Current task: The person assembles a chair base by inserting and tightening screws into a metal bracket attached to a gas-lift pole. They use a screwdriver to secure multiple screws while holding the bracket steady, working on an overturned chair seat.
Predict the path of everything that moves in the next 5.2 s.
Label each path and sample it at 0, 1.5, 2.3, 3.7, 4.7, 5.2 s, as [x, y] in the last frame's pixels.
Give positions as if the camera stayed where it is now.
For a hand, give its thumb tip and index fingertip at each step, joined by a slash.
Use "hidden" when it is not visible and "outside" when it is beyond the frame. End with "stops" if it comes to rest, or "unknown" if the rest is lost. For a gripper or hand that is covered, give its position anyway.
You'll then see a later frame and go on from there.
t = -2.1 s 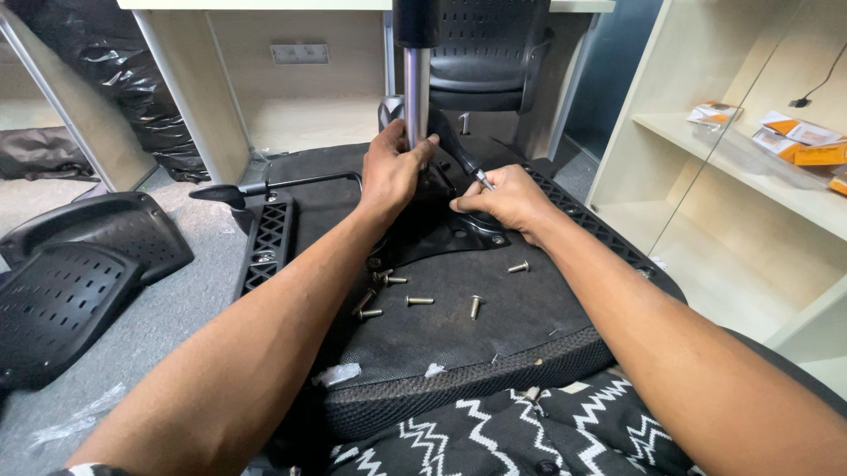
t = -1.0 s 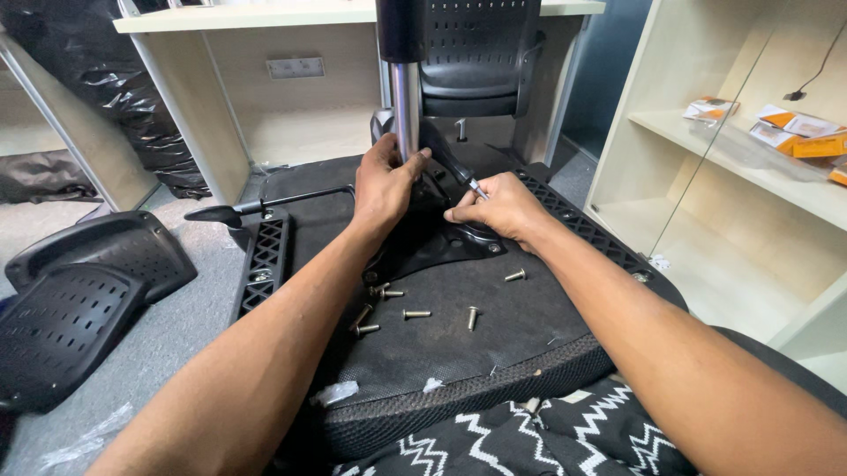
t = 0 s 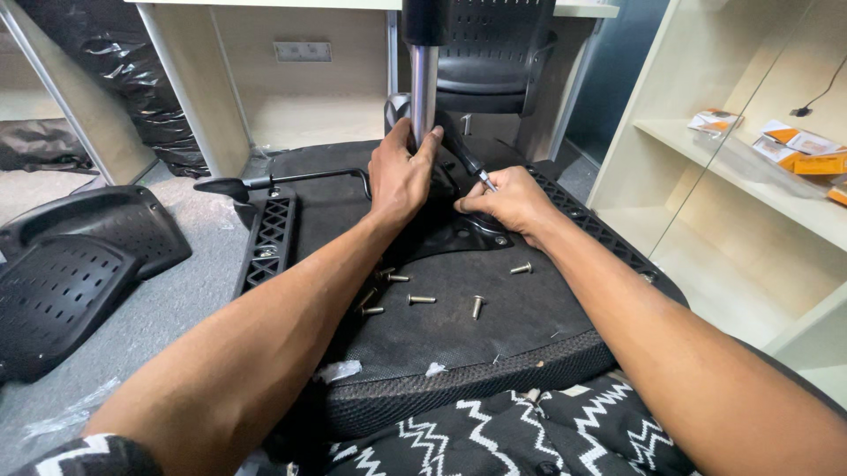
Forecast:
black-handled screwdriver: [476, 169] [477, 171] [475, 172] [474, 169] [505, 164] [460, 241]
left hand: [436, 129]/[422, 136] [439, 131]/[420, 137] [436, 132]/[419, 146] [440, 135]/[423, 138] [417, 97]/[414, 114] [390, 85]/[407, 121]
right hand: [459, 209]/[471, 212] [458, 208]/[474, 210] [456, 207]/[471, 211] [457, 208]/[469, 211] [511, 169]/[500, 199] [481, 262]/[485, 266]

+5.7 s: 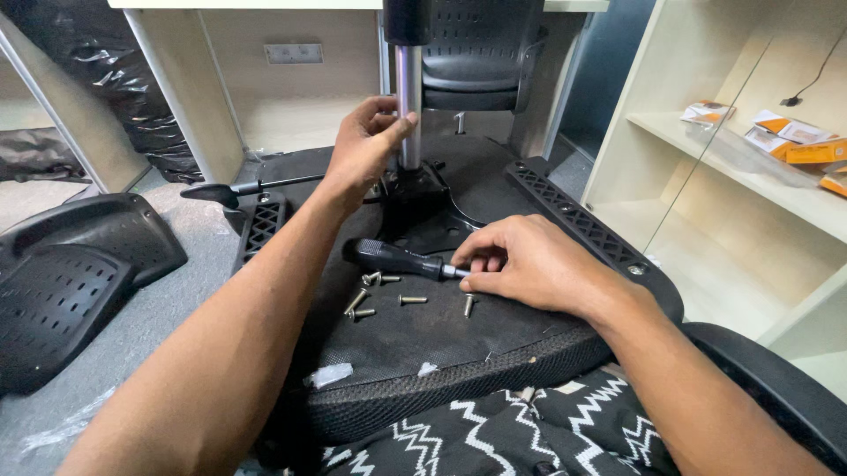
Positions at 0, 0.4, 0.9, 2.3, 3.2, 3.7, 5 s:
long silver screw: [356, 301] [356, 301] [356, 301] [356, 301] [356, 301] [356, 301] [432, 222]
left hand: [412, 121]/[401, 108] [373, 136]/[365, 128] [362, 160]/[356, 153] [366, 157]/[376, 142] [414, 155]/[411, 130] [412, 158]/[404, 128] [410, 161]/[404, 136]
right hand: [465, 290]/[456, 265] [458, 223]/[456, 220] [441, 212]/[451, 181] [447, 209]/[451, 188] [448, 210]/[455, 192] [445, 195]/[458, 177] [435, 223]/[424, 224]

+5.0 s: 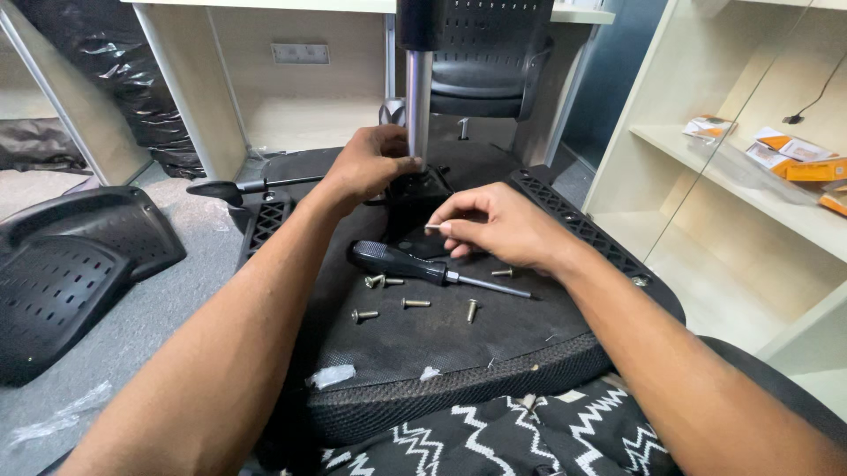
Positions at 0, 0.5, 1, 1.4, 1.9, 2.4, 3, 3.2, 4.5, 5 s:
long silver screw: [437, 226] [407, 251] [447, 262] hidden hidden hidden [445, 257] stops
silver screw: [416, 303] [416, 303] [416, 303] [416, 303] [416, 303] [405, 314] [498, 226] [497, 235] [494, 239] [492, 242]
right hand: [441, 227]/[430, 228] [409, 259]/[401, 257] [460, 268]/[448, 256] [421, 297]/[409, 286] [413, 288]/[388, 274] [406, 316]/[388, 308] [505, 224]/[494, 214] [504, 234]/[494, 224] [503, 241]/[489, 228] [494, 241]/[495, 235]

